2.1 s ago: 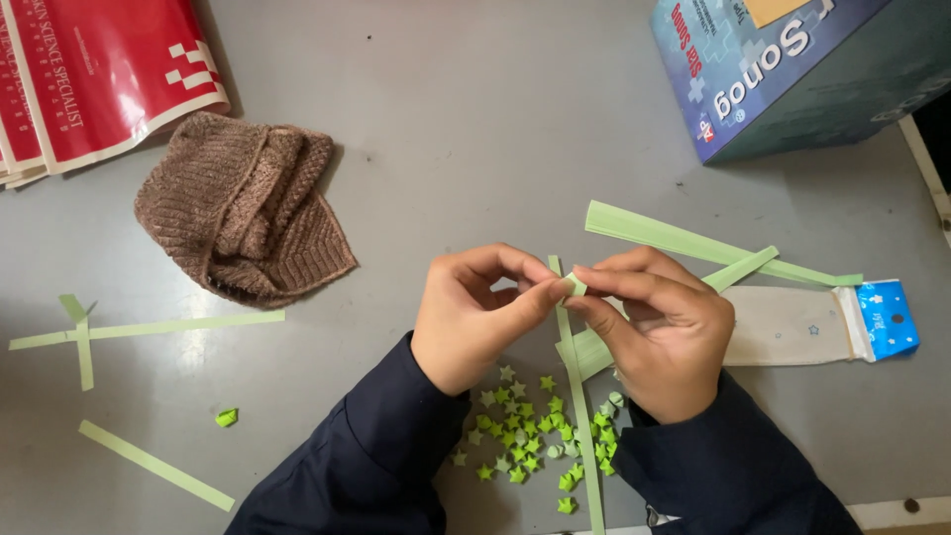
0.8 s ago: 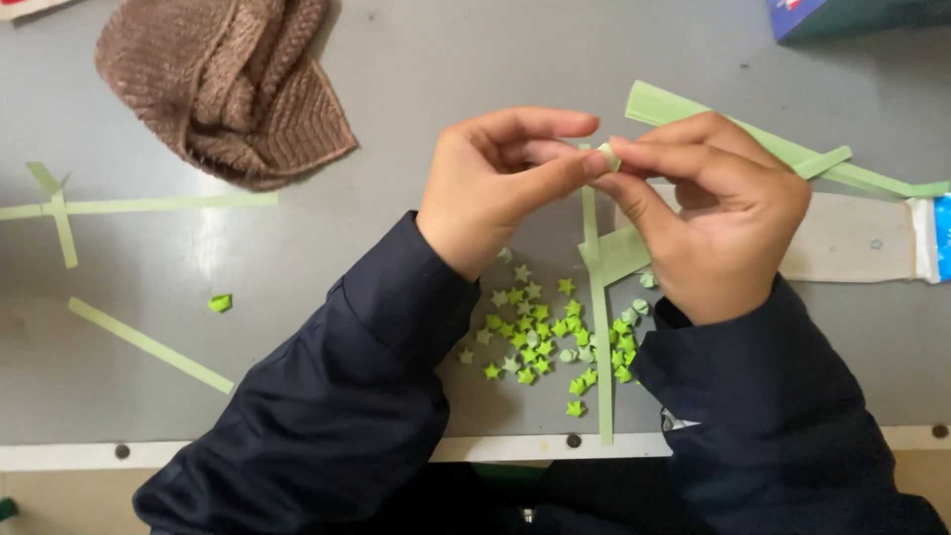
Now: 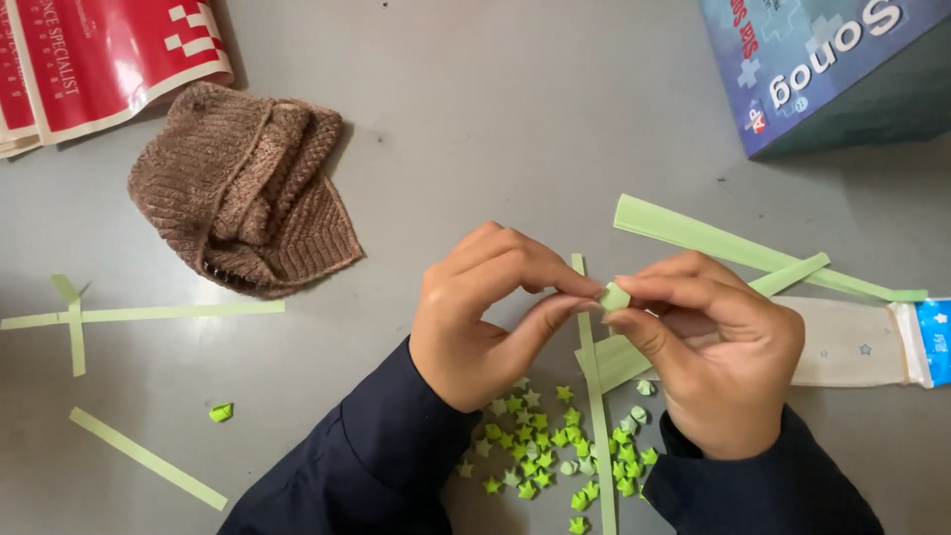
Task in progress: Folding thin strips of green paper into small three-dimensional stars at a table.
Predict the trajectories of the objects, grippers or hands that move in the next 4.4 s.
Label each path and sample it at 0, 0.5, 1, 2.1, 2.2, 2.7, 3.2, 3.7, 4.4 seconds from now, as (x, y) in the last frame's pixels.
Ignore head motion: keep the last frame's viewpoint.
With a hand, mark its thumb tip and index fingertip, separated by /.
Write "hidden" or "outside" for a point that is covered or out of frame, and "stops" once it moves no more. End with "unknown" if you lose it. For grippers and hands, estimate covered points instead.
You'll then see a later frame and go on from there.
small pale green paper star: (614, 297) (612, 297) (614, 298) (624, 315) (623, 315) (618, 309) (619, 321) (627, 310) (621, 311)
left hand: (586, 290)/(591, 294) (585, 289)/(588, 297) (579, 289)/(587, 297) (595, 305)/(603, 313) (593, 304)/(602, 313) (585, 294)/(589, 307) (589, 302)/(596, 312) (598, 306)/(604, 311) (590, 303)/(594, 311)
right hand: (603, 313)/(622, 286) (601, 315)/(620, 285) (602, 316)/(622, 287) (601, 335)/(624, 304) (600, 334)/(624, 305) (595, 328)/(618, 300) (612, 343)/(615, 307) (610, 332)/(633, 301) (601, 335)/(626, 308)

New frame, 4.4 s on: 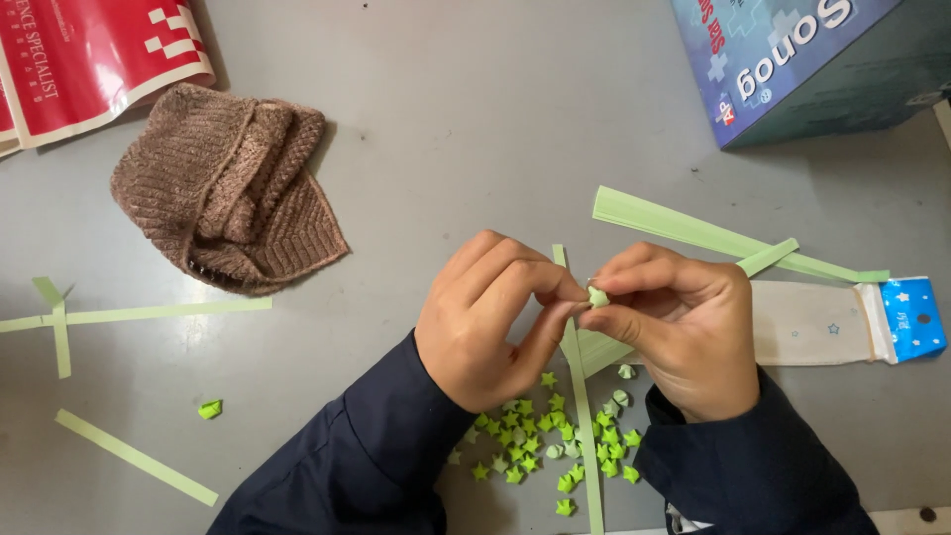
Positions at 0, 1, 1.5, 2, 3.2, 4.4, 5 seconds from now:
small pale green paper star: (597, 297) (600, 300) (595, 307) (593, 306) (578, 292) hidden hidden
long pale green paper strip: (580, 392) (580, 392) (580, 392) (580, 392) (580, 392) (579, 389) (602, 334)
left hand: (567, 289)/(570, 297) (575, 296)/(578, 298) (577, 302)/(574, 309) (573, 303)/(574, 307) (576, 297)/(572, 305) (514, 303)/(514, 279) (575, 304)/(587, 307)
right hand: (581, 322)/(604, 295) (581, 322)/(600, 295) (575, 328)/(593, 301) (575, 328)/(593, 301) (566, 310)/(584, 287) (562, 327)/(553, 284) (604, 293)/(588, 279)

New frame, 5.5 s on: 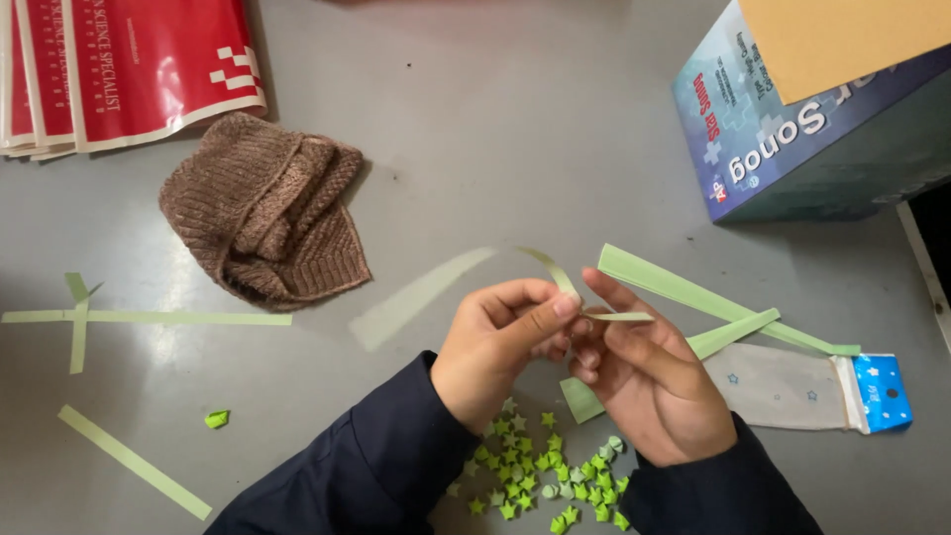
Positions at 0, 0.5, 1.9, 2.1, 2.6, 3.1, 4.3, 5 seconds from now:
long pale green paper strip: (523, 251) (534, 245) (582, 323) (583, 329) (595, 329) (607, 321) (654, 318) (681, 376)
left hand: (572, 303)/(574, 315) (565, 293)/(569, 302) (571, 314)/(560, 350) (570, 328)/(561, 357) (580, 326)/(567, 333) (574, 302)/(570, 309) (585, 326)/(576, 331) (582, 332)/(570, 346)
right hand: (611, 334)/(591, 280) (595, 331)/(594, 310) (589, 336)/(588, 336) (584, 339)/(585, 345) (569, 347)/(566, 345) (582, 331)/(577, 331) (594, 341)/(597, 327) (593, 343)/(600, 333)

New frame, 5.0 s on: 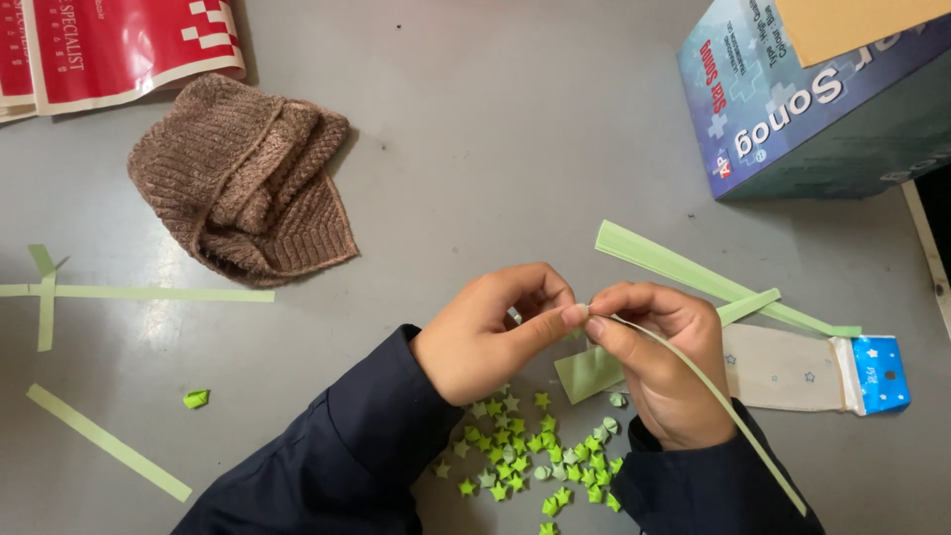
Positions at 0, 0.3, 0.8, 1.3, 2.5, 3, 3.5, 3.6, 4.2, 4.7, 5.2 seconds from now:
long pale green paper strip: (684, 358) (682, 338) (689, 303) (679, 289) (661, 260) (572, 247) (569, 259) (570, 262) (566, 257) (613, 257) (615, 283)
left hand: (581, 311)/(567, 326) (576, 317)/(573, 331) (579, 348)/(573, 338) (555, 355)/(558, 347) (577, 313)/(561, 328) (557, 268)/(561, 286) (576, 290)/(571, 313) (578, 289)/(571, 314) (575, 286)/(573, 305) (587, 294)/(584, 303) (584, 320)/(576, 336)
right hand: (591, 323)/(598, 313) (593, 328)/(599, 316) (599, 324)/(604, 313) (595, 328)/(602, 315) (588, 324)/(588, 303) (585, 313)/(579, 305) (604, 306)/(599, 302) (604, 310)/(599, 305) (603, 314)/(610, 325) (612, 308)/(619, 325) (601, 299)/(585, 308)

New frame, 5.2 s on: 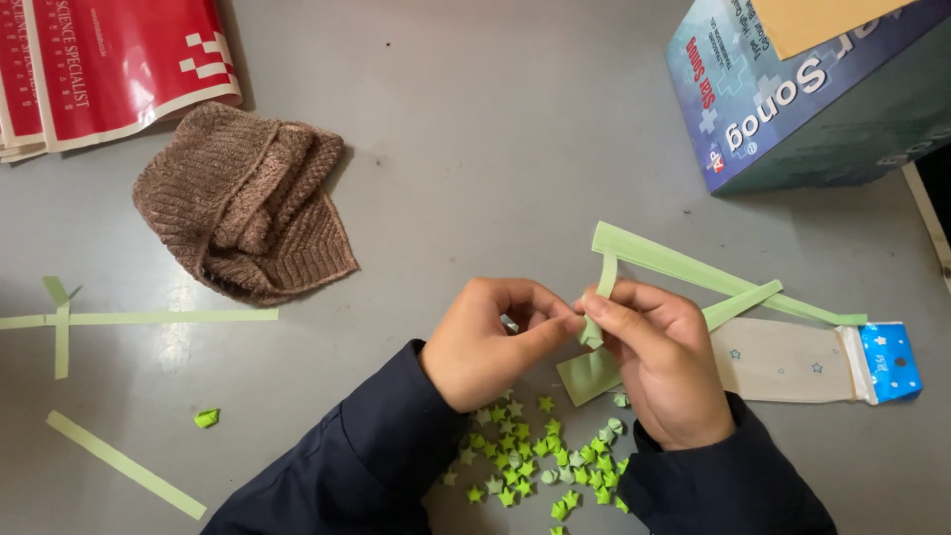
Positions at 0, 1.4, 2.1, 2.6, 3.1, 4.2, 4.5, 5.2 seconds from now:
long pale green paper strip: (606, 282) (570, 260) (562, 250) (573, 244) (556, 250) (562, 252) (555, 252) (547, 253)
left hand: (577, 320)/(571, 336) (564, 305)/(560, 323) (559, 287)/(561, 306) (562, 286)/(561, 308) (558, 285)/(553, 300) (540, 320)/(561, 279) (557, 288)/(565, 298) (549, 290)/(557, 294)
right hand: (593, 299)/(579, 309) (578, 311)/(577, 293) (574, 313)/(576, 293) (578, 311)/(575, 290) (565, 323)/(567, 304) stops

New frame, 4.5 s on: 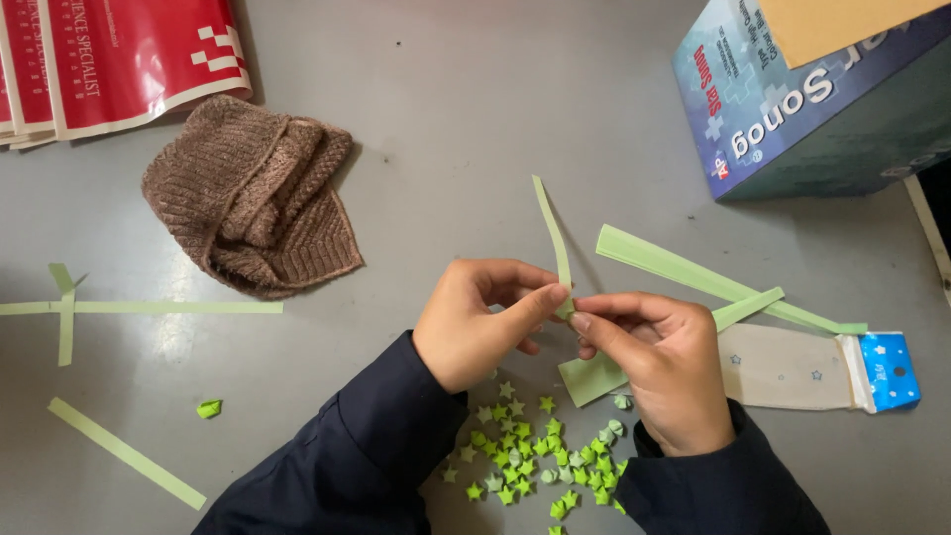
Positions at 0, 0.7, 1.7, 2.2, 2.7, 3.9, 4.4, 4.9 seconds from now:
long pale green paper strip: (560, 253) (552, 254) (571, 257) (556, 256) (566, 257) (573, 266) (577, 258) (578, 268)
left hand: (562, 288)/(568, 299) (553, 290)/(561, 294) (547, 307)/(566, 281) (550, 289)/(559, 292) (567, 298)/(567, 301) (575, 301)/(577, 306) (571, 309)/(578, 297) (566, 310)/(577, 303)
right hand: (573, 320)/(572, 308) (569, 324)/(576, 310) (574, 319)/(580, 307) (568, 325)/(572, 313) (570, 323)/(577, 310) (579, 330)/(589, 297) (586, 322)/(599, 293) (578, 330)/(591, 299)

